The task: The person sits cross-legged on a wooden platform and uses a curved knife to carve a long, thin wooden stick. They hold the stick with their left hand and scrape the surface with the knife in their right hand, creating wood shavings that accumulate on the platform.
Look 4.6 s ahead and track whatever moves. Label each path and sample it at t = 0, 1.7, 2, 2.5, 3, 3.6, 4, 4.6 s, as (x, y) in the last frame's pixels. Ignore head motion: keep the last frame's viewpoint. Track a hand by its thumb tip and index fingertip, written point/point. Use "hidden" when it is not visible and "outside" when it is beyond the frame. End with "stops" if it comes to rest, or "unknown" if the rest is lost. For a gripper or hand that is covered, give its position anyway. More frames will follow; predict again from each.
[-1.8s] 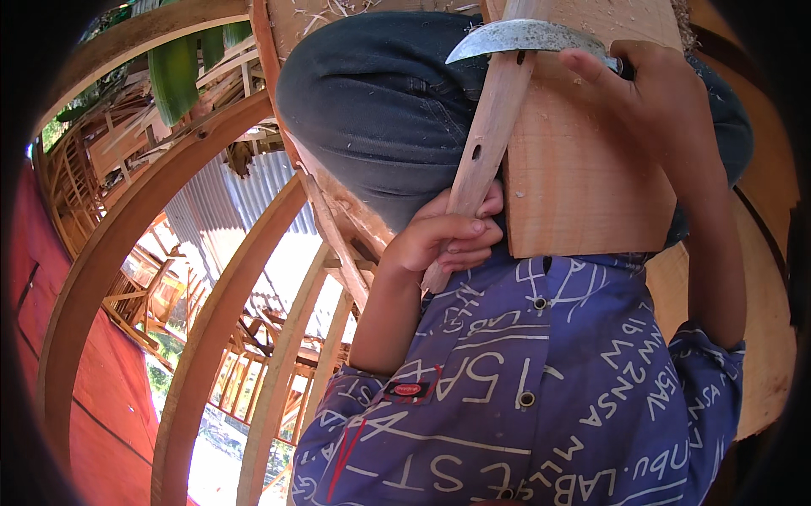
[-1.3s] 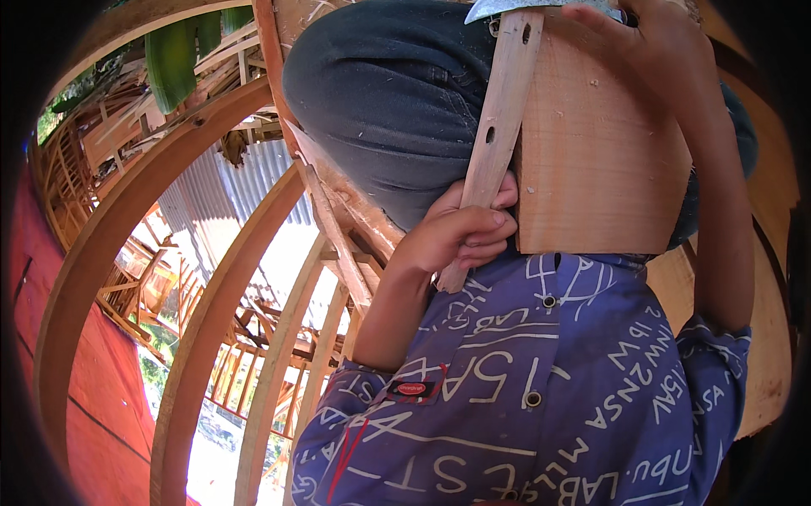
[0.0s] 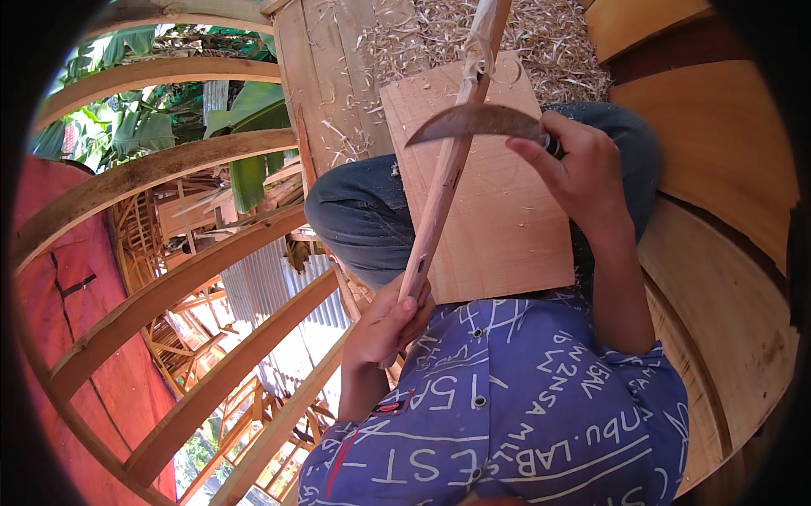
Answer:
curved knife with dark handle: (504, 121) (615, 79) (532, 128) (507, 159) (537, 160) (585, 106) (526, 176) (505, 197)
long wooden stick with holes: (457, 145) (499, 88) (507, 99) (495, 103) (482, 96) (528, 107) (502, 90) (471, 161)
left hand: (409, 290)/(421, 298) (412, 278)/(419, 292) (415, 278)/(420, 295) (405, 279)/(417, 293) (447, 253)/(428, 246) (443, 286)/(456, 261) (445, 269)/(433, 253) (433, 280)/(415, 284)
right hand: (508, 144)/(541, 148) (577, 105)/(574, 130) (533, 141)/(546, 134) (525, 133)/(543, 139) (527, 173)/(535, 176) (566, 131)/(582, 139) (518, 193)/(554, 195) (506, 212)/(544, 218)

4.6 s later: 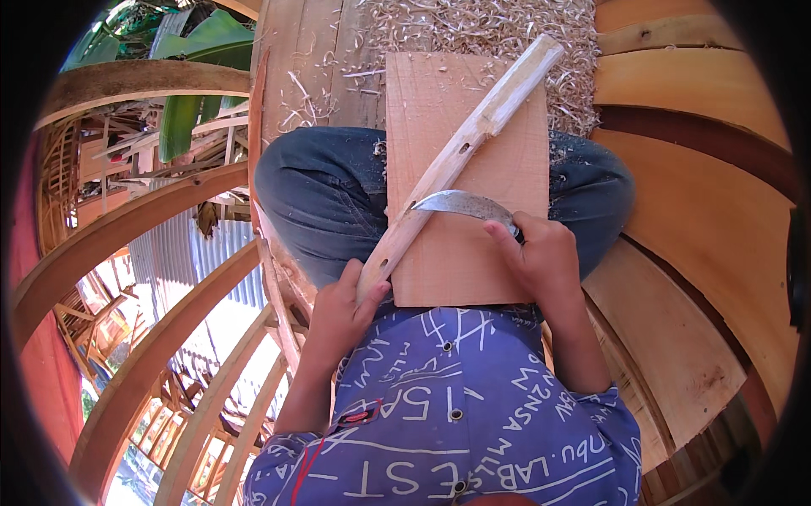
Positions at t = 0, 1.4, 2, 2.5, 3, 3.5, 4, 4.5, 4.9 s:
curved knife with dark handle: (485, 209) (470, 197) (485, 165) (501, 145) (501, 123) (512, 117) (492, 156) (485, 176) (520, 144)
long wooden stick with holes: (452, 161) (442, 161) (435, 154) (440, 157) (445, 159) (453, 160) (453, 166) (451, 167) (455, 160)
left hand: (386, 282)/(362, 283) (391, 278)/(374, 280) (398, 276)/(384, 279) (402, 277)/(385, 278) (405, 275)/(391, 277) (411, 279)/(393, 283) (409, 277)/(392, 278) (409, 275)/(396, 275) (408, 272)/(398, 270)
right hand: (488, 225)/(517, 237) (467, 206)/(510, 216) (468, 177)/(523, 179) (483, 162)/(531, 180) (493, 133)/(539, 141) (505, 137)/(544, 141) (500, 189)/(507, 184) (517, 199)/(518, 174) (516, 190)/(511, 169)

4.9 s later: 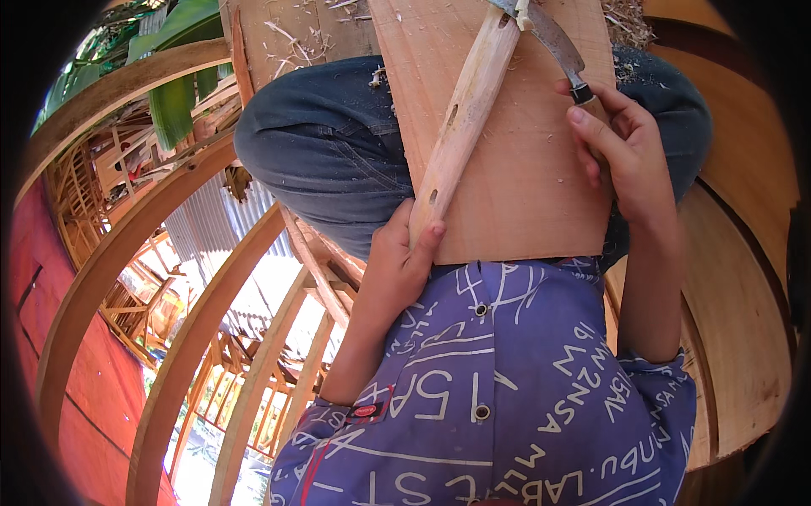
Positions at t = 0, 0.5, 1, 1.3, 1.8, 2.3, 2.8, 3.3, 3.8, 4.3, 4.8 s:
curved knife with dark handle: (564, 51) (578, 50) (526, 92) (553, 56) (517, 92) (535, 99) (530, 97) (552, 57) (562, 17) (566, 34) (560, 4)
left hand: (441, 218)/(432, 213) (435, 216)/(430, 207) (436, 213)/(434, 207) (437, 212)/(433, 208) (438, 212)/(435, 206) (419, 205)/(438, 219) (431, 208)/(444, 214) (438, 201)/(447, 207) (443, 202)/(449, 201) (431, 198)/(445, 221) (434, 201)/(441, 224)
right hand: (567, 110)/(557, 83) (574, 107)/(588, 79) (555, 137)/(542, 118) (567, 120)/(553, 103) (543, 145)/(536, 125) (556, 142)/(565, 134) (528, 117)/(587, 134) (544, 78)/(609, 90) (558, 34)/(614, 49) (566, 57)/(615, 81) (554, 17)/(607, 37)

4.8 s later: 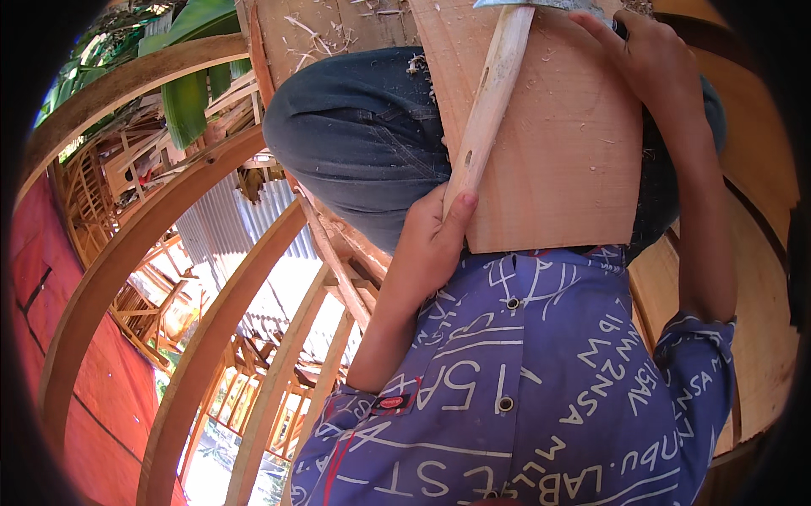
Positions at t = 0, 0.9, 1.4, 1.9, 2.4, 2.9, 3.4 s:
curved knife with dark handle: (580, 5) (562, 33) (562, 52) (553, 90) (583, 52) (570, 39) (578, 62)
long wooden stick with holes: (502, 63) (500, 69) (496, 67) (492, 68) (492, 57) (488, 47) (467, 36)
left hand: (470, 191)/(473, 216) (465, 186)/(471, 214) (462, 192)/(470, 221) (460, 190)/(469, 217) (455, 186)/(466, 215) (466, 188)/(469, 201) (447, 200)/(436, 213)
right hand: (577, 18)/(624, 36) (564, 85)/(579, 78) (609, 68)/(589, 76) (602, 108)/(594, 119) (615, 99)/(599, 95) (586, 96)/(576, 92) (592, 99)/(596, 125)

